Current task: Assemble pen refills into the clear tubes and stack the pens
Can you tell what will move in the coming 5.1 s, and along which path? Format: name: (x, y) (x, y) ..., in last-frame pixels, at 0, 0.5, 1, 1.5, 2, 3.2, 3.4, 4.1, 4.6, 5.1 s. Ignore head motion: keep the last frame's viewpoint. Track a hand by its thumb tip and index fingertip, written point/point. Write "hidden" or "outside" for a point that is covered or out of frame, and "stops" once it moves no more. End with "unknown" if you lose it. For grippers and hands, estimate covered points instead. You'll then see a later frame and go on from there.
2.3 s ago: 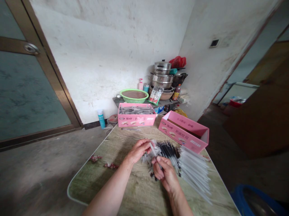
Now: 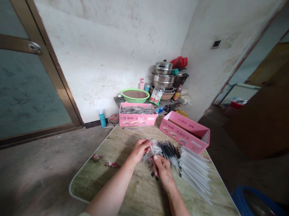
clear pen tube: (155, 156) (155, 155) (172, 151) (189, 154) hidden hidden hidden hidden hidden hidden
left hand: (152, 142)/(152, 146) (152, 141)/(151, 145) (147, 139)/(147, 138) (147, 143)/(148, 143) (136, 134)/(137, 128) (153, 139)/(152, 140) stops
right hand: (155, 156)/(151, 163) (154, 158)/(153, 164) (172, 154)/(174, 150) (193, 156)/(193, 152) (171, 157)/(172, 152) (162, 158)/(160, 160) (162, 158)/(160, 161) (161, 158)/(159, 159) (161, 158)/(159, 159) (160, 158)/(161, 157)

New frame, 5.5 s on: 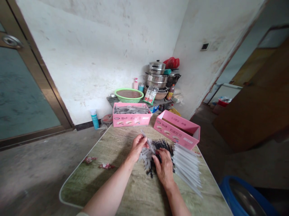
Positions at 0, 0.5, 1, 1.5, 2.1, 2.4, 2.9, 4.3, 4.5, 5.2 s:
left hand: (147, 139)/(146, 140) (147, 138)/(146, 140) (140, 135)/(139, 136) (131, 131)/(130, 134) (152, 143)/(153, 141) (148, 140)/(150, 138) (150, 142)/(149, 144) stops
right hand: (155, 156)/(154, 154) (156, 156)/(154, 156) (160, 155)/(160, 154) (162, 156)/(160, 156) (158, 156)/(156, 155) (158, 156)/(156, 154) (156, 156)/(155, 164) (157, 155)/(153, 162) stops

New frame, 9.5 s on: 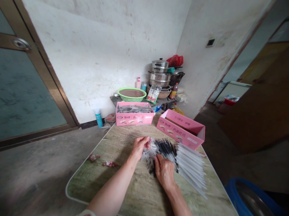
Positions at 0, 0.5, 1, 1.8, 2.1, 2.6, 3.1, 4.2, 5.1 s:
clear pen tube: (156, 153) (164, 152) (166, 153) hidden hidden hidden hidden hidden hidden
left hand: (151, 138)/(152, 142) (148, 140)/(148, 139) (147, 141)/(147, 140) (150, 144)/(151, 139) (142, 137)/(143, 132) (142, 149)/(144, 142) (139, 150)/(143, 144) (152, 160)/(154, 160) (155, 156)/(155, 161)
right hand: (156, 156)/(155, 161) (165, 154)/(165, 156) (167, 153)/(168, 155) (170, 154)/(169, 153) (184, 168)/(183, 168) (197, 191)/(194, 190) (195, 191)/(191, 191) (156, 170)/(157, 174) (158, 169)/(158, 168)

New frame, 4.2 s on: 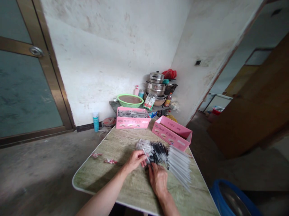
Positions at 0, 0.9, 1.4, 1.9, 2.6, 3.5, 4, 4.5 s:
clear pen tube: hidden hidden (170, 156) (167, 156) (167, 156) (155, 157) (165, 155) (171, 161)
thin black pen refill: hidden hidden hidden hidden hidden (142, 143) (146, 146) (151, 150)
left hand: (148, 157)/(149, 158) (150, 154)/(149, 159) (150, 154)/(153, 147) unknown
right hand: (151, 166)/(151, 170) (152, 165)/(152, 165) (168, 162)/(167, 165) (167, 163)/(165, 165) (166, 164)/(164, 165) (159, 165)/(157, 162) (165, 161)/(165, 160) (166, 159)/(168, 162)

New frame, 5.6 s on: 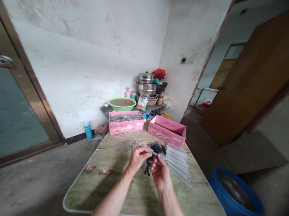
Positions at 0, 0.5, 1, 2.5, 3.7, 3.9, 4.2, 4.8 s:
clear pen tube: (160, 156) (148, 153) (145, 158) (155, 164) stops
left hand: (152, 154)/(151, 150) (143, 147)/(144, 146) (146, 155)/(148, 155) (153, 166)/(156, 165) stops

